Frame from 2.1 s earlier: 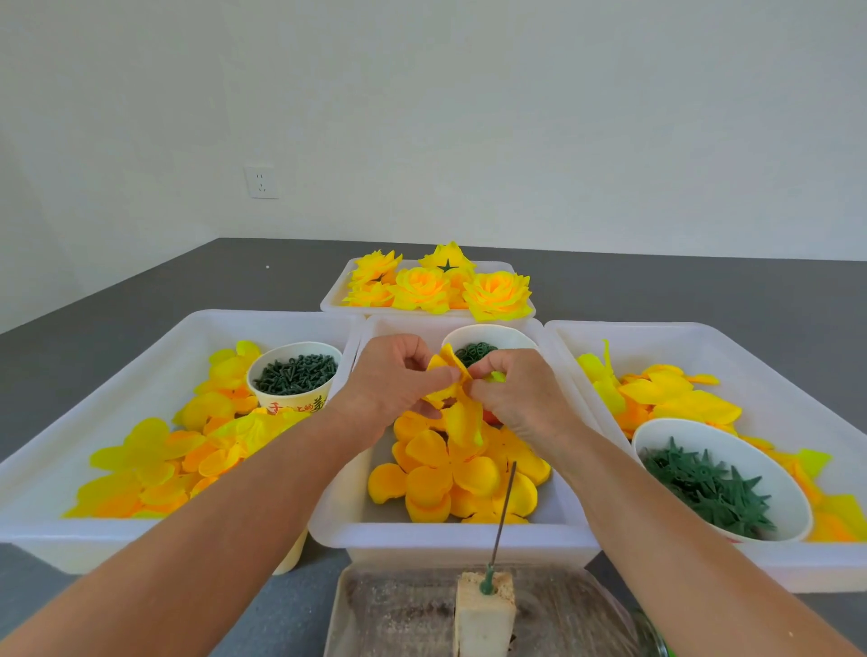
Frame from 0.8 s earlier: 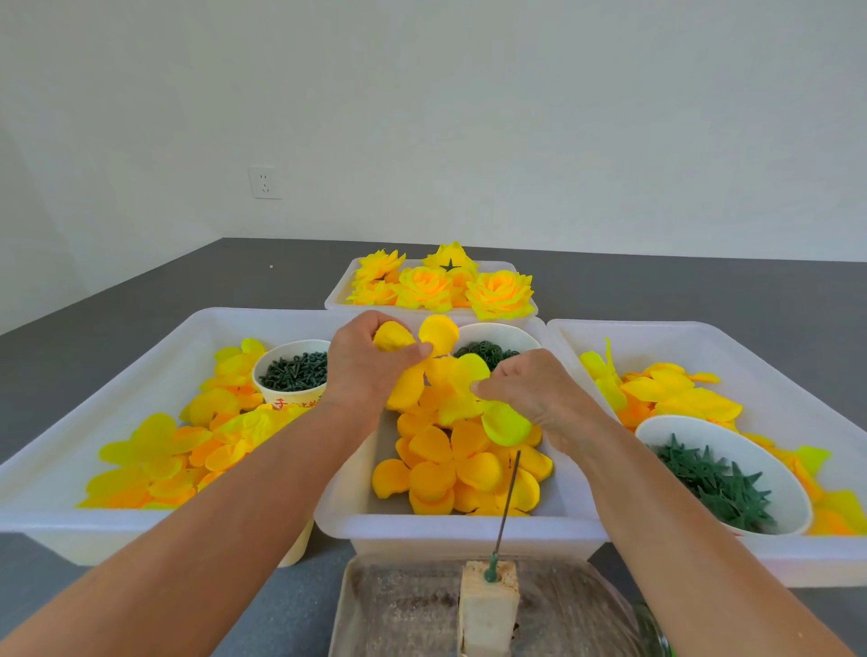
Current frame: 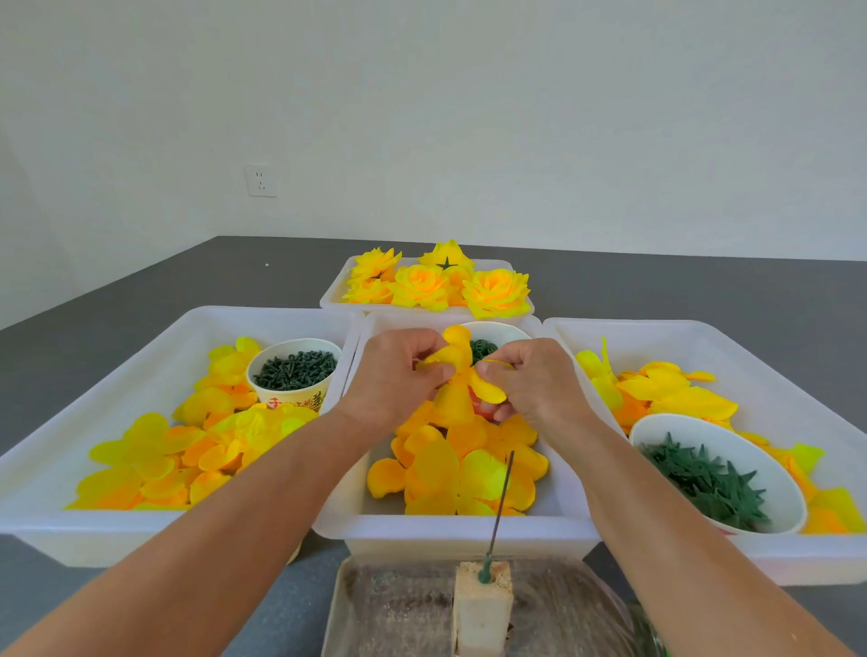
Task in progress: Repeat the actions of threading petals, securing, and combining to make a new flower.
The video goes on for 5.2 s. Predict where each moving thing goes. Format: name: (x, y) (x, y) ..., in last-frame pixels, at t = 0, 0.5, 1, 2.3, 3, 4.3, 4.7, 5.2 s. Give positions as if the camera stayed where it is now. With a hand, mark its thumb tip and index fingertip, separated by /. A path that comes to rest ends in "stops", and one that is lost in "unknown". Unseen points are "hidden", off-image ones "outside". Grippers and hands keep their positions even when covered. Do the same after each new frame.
yellow-green round-lobed petal layer: (461, 373) (433, 360) (449, 377) (461, 363) (456, 369) (468, 353) (471, 353) (468, 365)
orange-yellow round-lobed petal layer: (458, 371) (429, 358) (443, 374) (448, 362) (445, 366) (425, 354) (431, 363) (421, 368)
left hand: (443, 367)/(449, 367) (429, 342)/(427, 331) (456, 371)/(449, 367) (442, 368)/(430, 359) (438, 362)/(444, 355) (416, 354)/(419, 367) (431, 362)/(432, 350) (431, 364)/(422, 360)
right hand: (476, 362)/(473, 366) (459, 361)/(455, 359) (455, 362)/(473, 377) (468, 348)/(470, 350) (472, 364)/(451, 362) (475, 350)/(487, 367) (469, 349)/(480, 357) (461, 362)/(461, 355)

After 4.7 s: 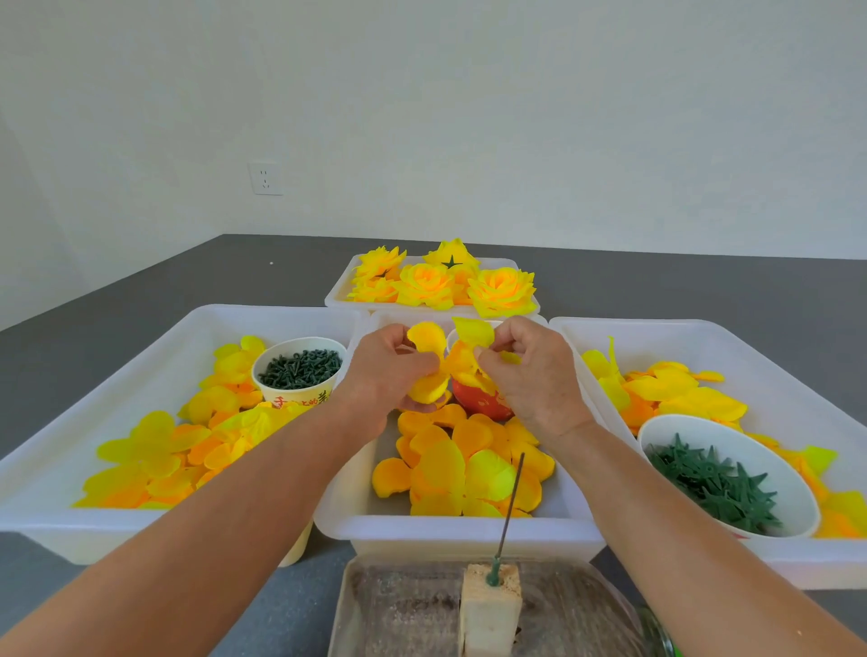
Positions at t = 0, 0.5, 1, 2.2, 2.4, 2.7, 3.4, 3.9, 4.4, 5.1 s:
yellow-green round-lobed petal layer: (477, 352) (475, 365) (485, 345) (520, 342) (513, 344) (478, 386) (478, 463) (491, 454) stops
orange-yellow round-lobed petal layer: (438, 363) (427, 368) (413, 343) (420, 359) (417, 365) (425, 378) (454, 395) stops
left hand: (436, 361)/(438, 349) (437, 363)/(428, 359) (417, 337)/(405, 340) (415, 352)/(413, 340) (408, 354)/(408, 350) (428, 361)/(419, 340) (432, 354)/(436, 351) (535, 288)/(534, 297) (601, 325)/(610, 337) (572, 324)/(578, 335)
right hand: (475, 349)/(486, 357) (467, 362)/(467, 355) (480, 343)/(489, 330) (523, 337)/(534, 339) (511, 336)/(519, 329) (472, 382)/(465, 362) (445, 427)/(443, 391) (599, 337)/(594, 344) (648, 407)/(657, 377) (712, 323)/(705, 353)

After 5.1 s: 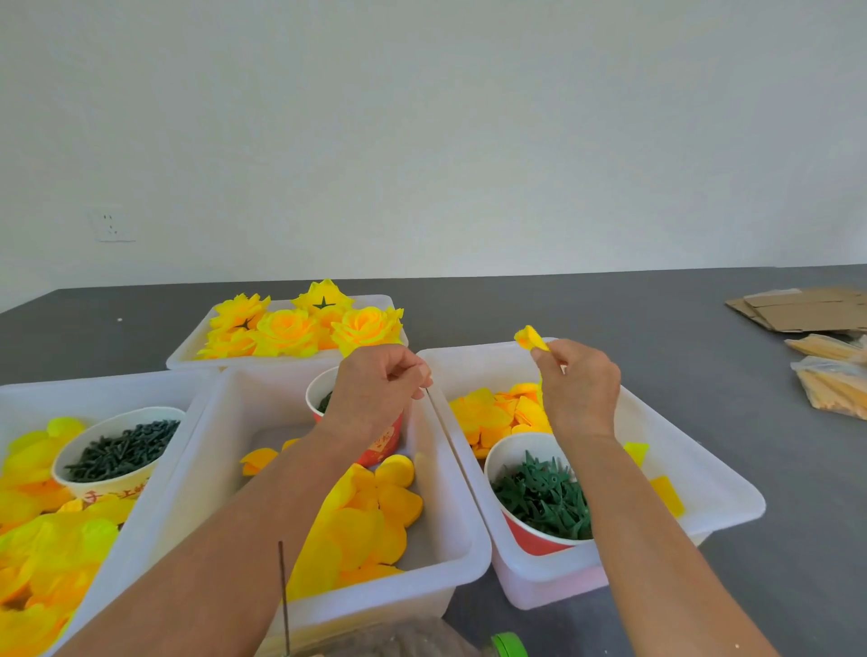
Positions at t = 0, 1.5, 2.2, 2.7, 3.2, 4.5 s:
yellow-green square-lobed petal layer: (539, 350) (450, 397) (451, 386) (496, 370) (492, 384) (480, 425)
yellow-green square-lobed petal layer: (536, 347) (450, 395) (443, 389) (411, 348) (415, 356) (454, 400)
orange-yellow square-lobed petal layer: (532, 341) (447, 399) (433, 395) (408, 357) (410, 363) (433, 408)
left hand: (418, 362)/(426, 371) (455, 379)/(449, 369) (442, 376)/(437, 373) (397, 337)/(396, 321) (399, 339)/(401, 324) (442, 385)/(447, 375)
right hand: (540, 345)/(537, 373) (458, 374)/(461, 384) (463, 366)/(466, 384) (515, 349)/(515, 355) (513, 361)/(521, 367) (461, 376)/(456, 379)

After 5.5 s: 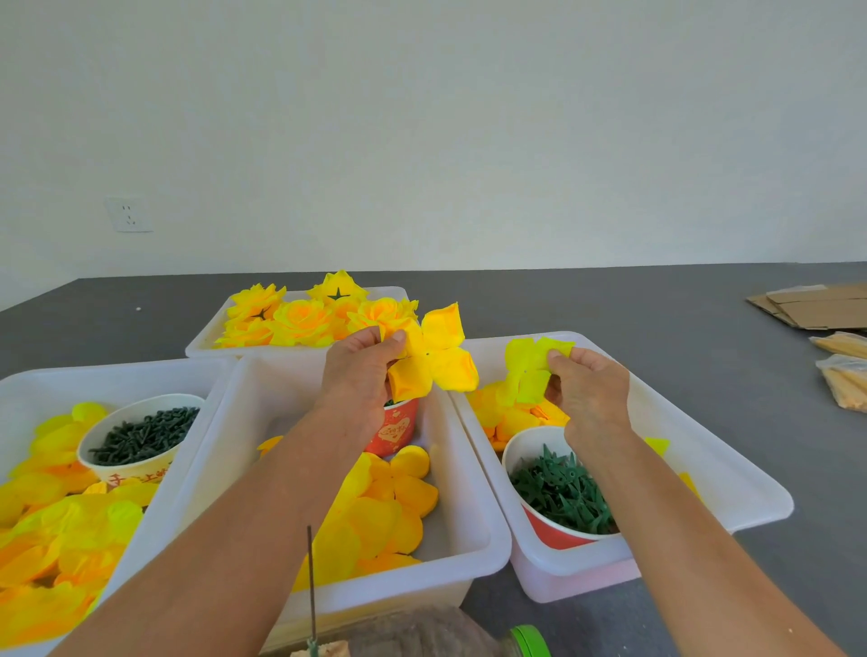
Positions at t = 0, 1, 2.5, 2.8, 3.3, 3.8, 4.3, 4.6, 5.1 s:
orange-yellow square-lobed petal layer: (427, 352) (456, 374) (502, 408) stops
small green plastic stem connector: hidden hidden hidden hidden hidden hidden hidden (159, 348) (257, 348)
left hand: (404, 331)/(411, 323) (433, 352)/(441, 350) (361, 314)/(378, 324) (244, 349)/(258, 361) (168, 430)/(167, 427) (170, 430)/(170, 436) (147, 405)/(142, 417) (147, 342)/(150, 342) (250, 374)/(270, 352)
right hand: (547, 358)/(543, 368) (469, 369)/(471, 380) (474, 362)/(467, 370) (344, 394)/(342, 407) (315, 429)/(305, 443) (314, 432)/(305, 447) (312, 430)/(305, 445) (318, 412)/(310, 419) (257, 369)/(254, 338)

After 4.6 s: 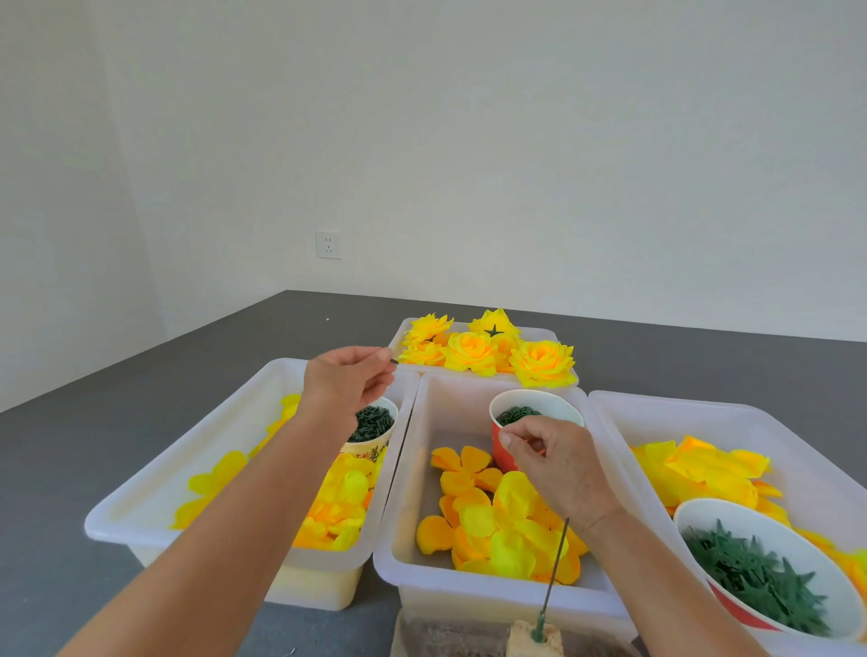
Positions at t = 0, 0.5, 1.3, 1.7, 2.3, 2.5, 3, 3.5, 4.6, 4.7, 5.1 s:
small green plastic stem connector: (394, 360) (517, 378) (598, 471) (600, 498) (583, 502) (578, 502) (569, 534) (549, 615) (542, 610) stops
left hand: (387, 354)/(390, 355) (512, 396)/(519, 382) (578, 540)/(579, 518) (579, 541)/(579, 541) (578, 554)/(568, 537) (578, 553)/(567, 539) (561, 576)/(554, 548) (561, 585)/(566, 581) (459, 475)/(462, 488) (399, 455)/(407, 445) (326, 469)/(328, 460)
right hand: (501, 435)/(496, 439) (518, 394)/(520, 371) (612, 470)/(593, 470) (610, 525)/(588, 485) (586, 529)/(564, 489) (591, 533)/(561, 487) (563, 569)/(562, 540) (539, 623)/(530, 594) (529, 615)/(540, 627) stops

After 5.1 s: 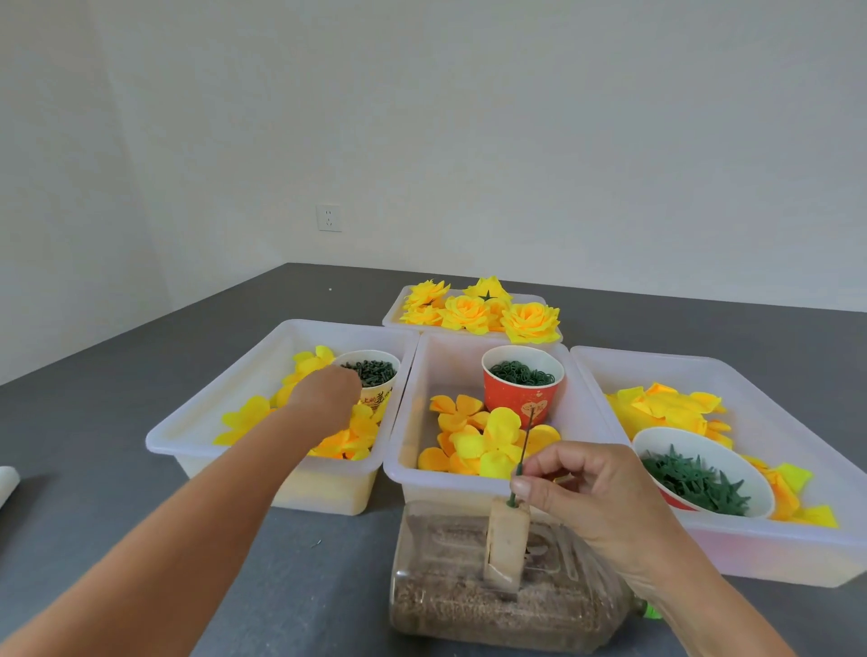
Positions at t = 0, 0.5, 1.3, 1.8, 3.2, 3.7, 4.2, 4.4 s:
lemon-yellow four-lobed petal layer: hidden (330, 361) (342, 361) (435, 345) (517, 359) (500, 356) (508, 374) (510, 374)
left hand: (340, 407)/(341, 401) (340, 348)/(324, 357) (344, 347)/(341, 365) (439, 341)/(449, 342) (498, 386)/(524, 323) (503, 346)/(497, 357) (489, 370)/(495, 357) (488, 371)/(500, 360)
right hand: (504, 490)/(510, 491) (505, 494)/(506, 486) (519, 495)/(507, 483) (544, 423)/(529, 408) (535, 367)/(537, 353) (514, 347)/(505, 344) (519, 370)/(522, 354) (527, 382)/(529, 359)

